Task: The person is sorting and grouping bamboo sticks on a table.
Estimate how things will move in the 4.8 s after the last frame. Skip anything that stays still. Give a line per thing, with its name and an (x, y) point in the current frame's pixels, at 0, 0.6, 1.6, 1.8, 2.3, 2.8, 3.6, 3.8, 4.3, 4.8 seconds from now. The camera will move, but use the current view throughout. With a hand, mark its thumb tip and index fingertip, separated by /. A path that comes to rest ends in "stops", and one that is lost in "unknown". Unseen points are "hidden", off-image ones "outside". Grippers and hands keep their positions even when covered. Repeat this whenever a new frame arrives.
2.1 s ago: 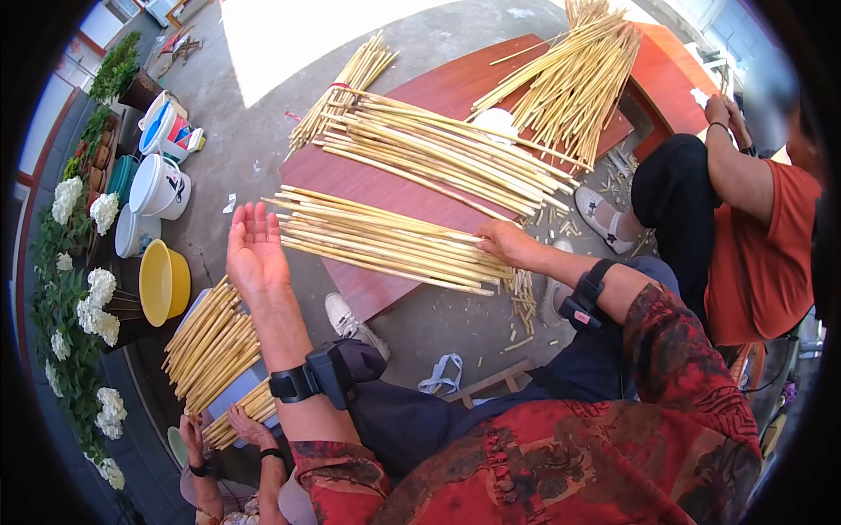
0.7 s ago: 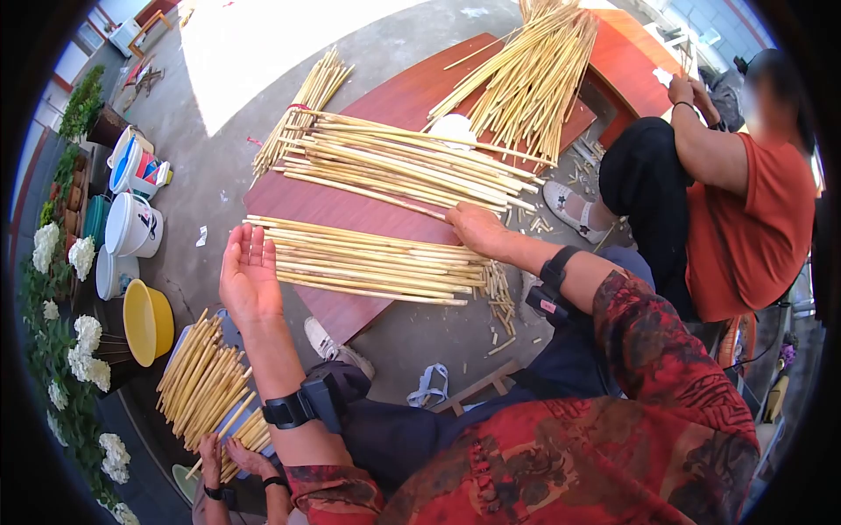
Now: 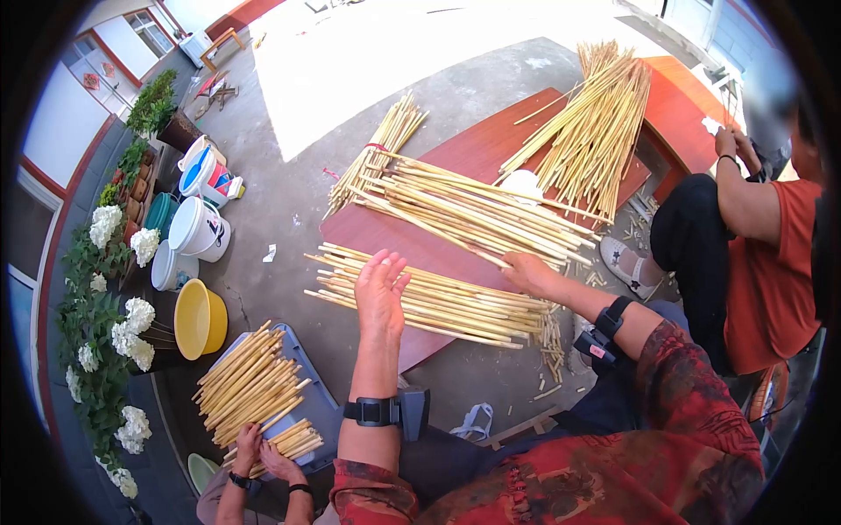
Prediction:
long pale bamboo stick: (440, 232) (401, 269) (416, 255) (395, 261) (451, 280) (441, 265) (468, 252) (456, 253) (434, 263) (440, 262)
left hand: (398, 261)/(397, 254) (344, 244)/(362, 238) (437, 240)/(458, 238) (386, 235)/(406, 233) (287, 277)/(301, 257) (346, 247)/(352, 223) (453, 249)/(455, 234) (444, 249)/(443, 233) (374, 246)/(373, 228) (396, 249)/(386, 231)
right hand: (507, 278)/(507, 274) (504, 311)/(515, 309) (483, 296)/(486, 292) (479, 295)/(485, 291) (525, 284)/(524, 272) (518, 282)/(514, 286) (520, 264)/(510, 249) (514, 268)/(500, 252) (512, 283)/(500, 264) (511, 290)/(501, 276)

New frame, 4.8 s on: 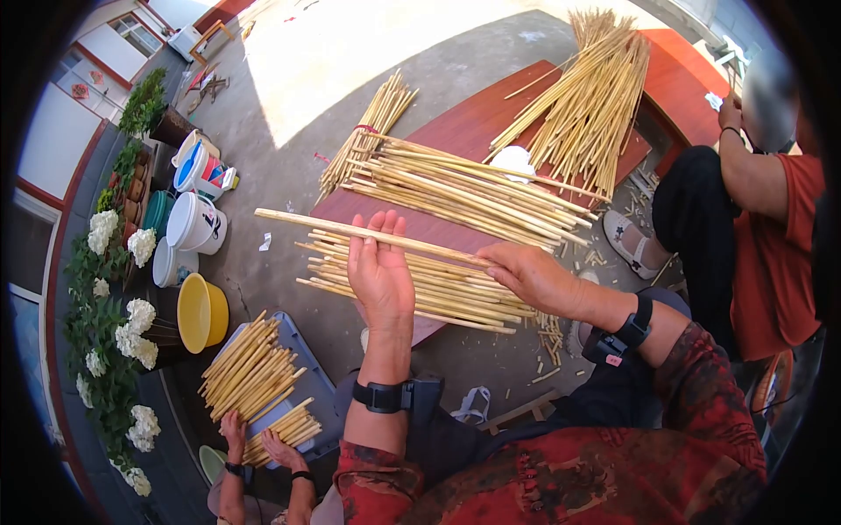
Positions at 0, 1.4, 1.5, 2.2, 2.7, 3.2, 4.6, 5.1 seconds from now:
long pale bamboo stick: (418, 245) (380, 273) (368, 279) (391, 253) (372, 249) (405, 219) (375, 243) (342, 233)
left hand: (367, 235)/(359, 216) (280, 248)/(301, 237) (261, 262)/(278, 248) (369, 230)/(395, 223) (372, 231)/(403, 224) (442, 242)/(431, 222) (399, 235)/(412, 225) (405, 238)/(425, 235)
right hand: (491, 275)/(481, 260) (458, 297)/(461, 292) (475, 300)/(477, 294) (465, 294)/(467, 283) (458, 287)/(447, 301) (465, 267)/(458, 283) (462, 297)/(468, 285) (446, 288)/(444, 275)

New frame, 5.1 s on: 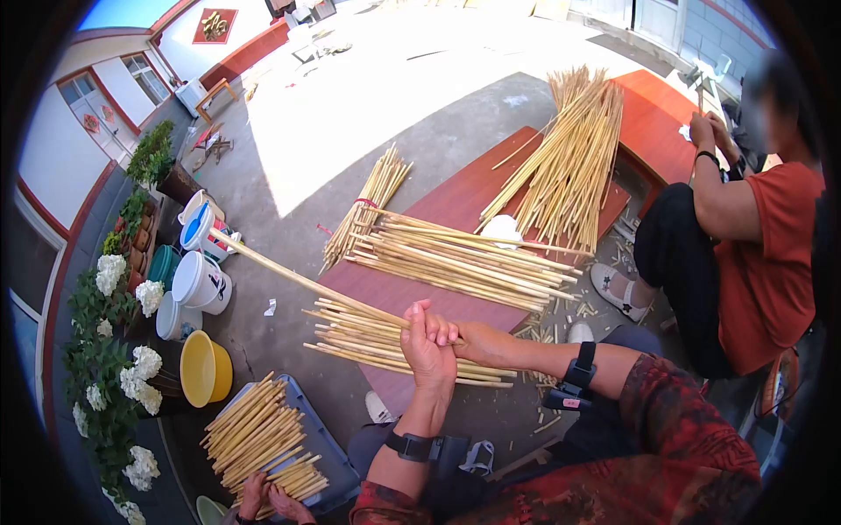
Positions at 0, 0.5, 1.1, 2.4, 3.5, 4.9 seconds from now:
long pale bamboo stick: (352, 303) (386, 335) (374, 315) (393, 326) (408, 330) (402, 324)
left hand: (408, 306)/(425, 304) (274, 331)/(286, 323) (419, 298)/(433, 295) (370, 299)/(391, 292) (307, 308)/(324, 298) (375, 301)/(386, 295)
right hand: (445, 349)/(442, 338) (513, 309)/(510, 308) (469, 337)/(475, 328) (463, 348)/(465, 336) (507, 317)/(494, 326) (479, 340)/(479, 331)

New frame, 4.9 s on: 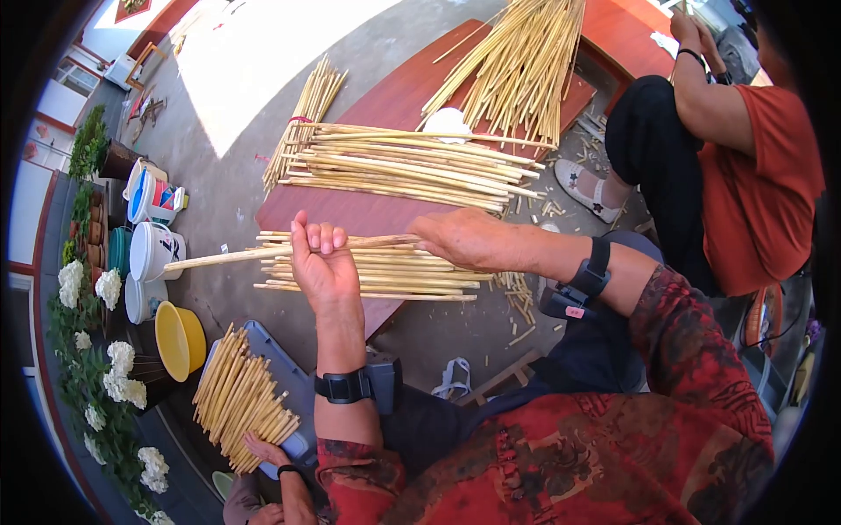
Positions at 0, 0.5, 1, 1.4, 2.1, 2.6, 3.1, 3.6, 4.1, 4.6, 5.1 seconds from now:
long pale bamboo stick: (328, 244) (347, 239) (358, 225) (351, 229) (350, 267) (339, 249) (330, 276) (341, 263) (273, 248) (270, 278) (335, 273)
left hand: (295, 223)/(307, 213) (310, 231)/(317, 212) (358, 229)/(356, 208) (346, 229)/(346, 213) (230, 259)/(233, 243) (330, 236)/(336, 221) (227, 277)/(238, 262) (327, 240)/(339, 231) (299, 229)/(315, 221) (292, 247)/(302, 238) (217, 296)/(225, 284)
right hand: (422, 252)/(422, 240) (430, 255)/(430, 277) (426, 249)/(419, 271) (424, 250)/(414, 269) (462, 279)/(456, 297) (434, 268)/(428, 257) (461, 270)/(443, 253) (438, 255)/(418, 241) (382, 280)/(379, 271) (388, 271)/(385, 263) (469, 239)/(464, 230)

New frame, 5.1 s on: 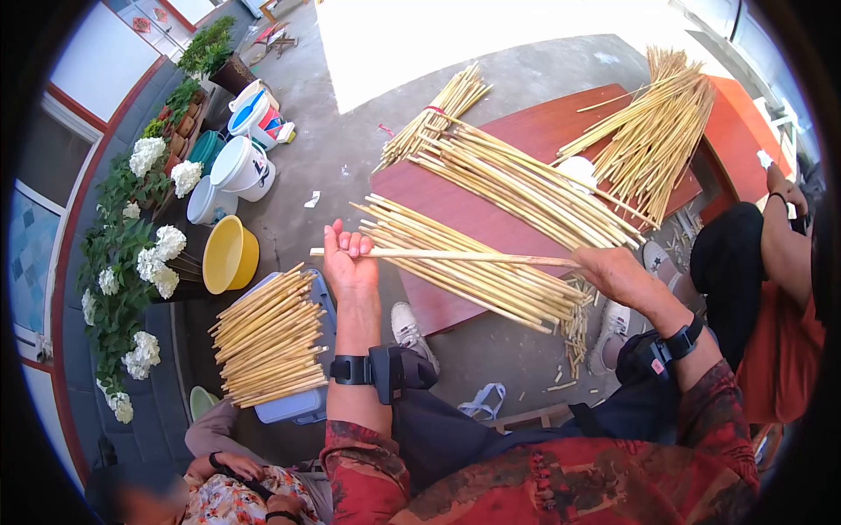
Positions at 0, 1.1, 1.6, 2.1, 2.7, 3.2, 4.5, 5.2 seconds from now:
long pale bamboo stick: (460, 256) (462, 239) (447, 251) (458, 249) (465, 255) (483, 255) (494, 251) (483, 265)
left hand: (323, 230)/(337, 223) (480, 238)/(486, 228) (362, 226)/(377, 210) (393, 227)/(403, 211) (365, 225)/(374, 211) (420, 234)/(428, 220) (466, 216)/(480, 216) (361, 202)/(378, 198)
right hand: (582, 273)/(580, 265) (517, 282)/(517, 269) (533, 291)/(526, 275) (540, 298)/(533, 278) (553, 296)/(546, 277) (568, 289)/(558, 271) (527, 289)/(534, 294) (563, 315)/(571, 317)

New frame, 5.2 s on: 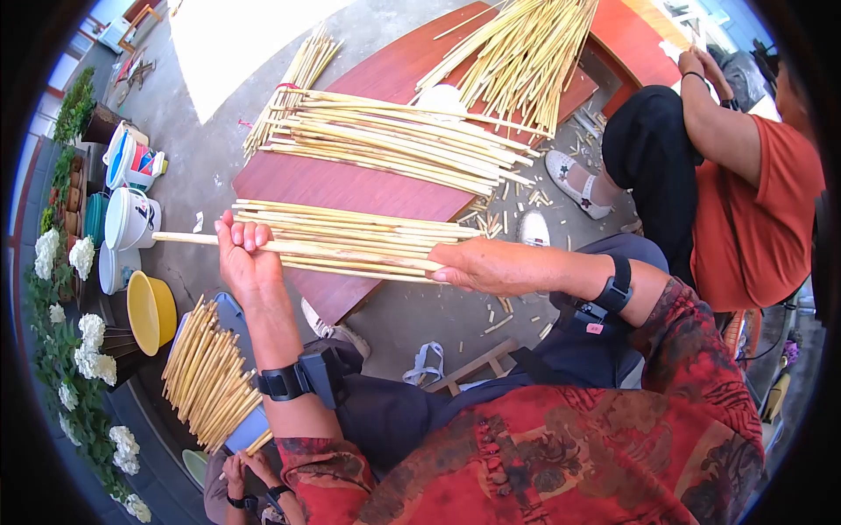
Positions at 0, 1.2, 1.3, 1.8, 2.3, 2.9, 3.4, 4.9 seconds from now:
long pale bamboo stick: (335, 252) (311, 190) (309, 189) (305, 207) (309, 186) (312, 187) (294, 225) (279, 245)
left hand: (204, 231)/(217, 220) (368, 211)/(359, 188) (368, 209)/(357, 188) (319, 207)/(314, 188) (352, 206)/(350, 180) (352, 206)/(347, 180) (310, 209)/(325, 198) (239, 220)/(261, 204)
right hand: (444, 280)/(458, 277) (397, 223)/(402, 220) (394, 224)/(397, 219) (396, 240)/(393, 228) (395, 233)/(405, 244) (397, 234)/(396, 239) (412, 259)/(396, 239) (380, 265)/(387, 273)

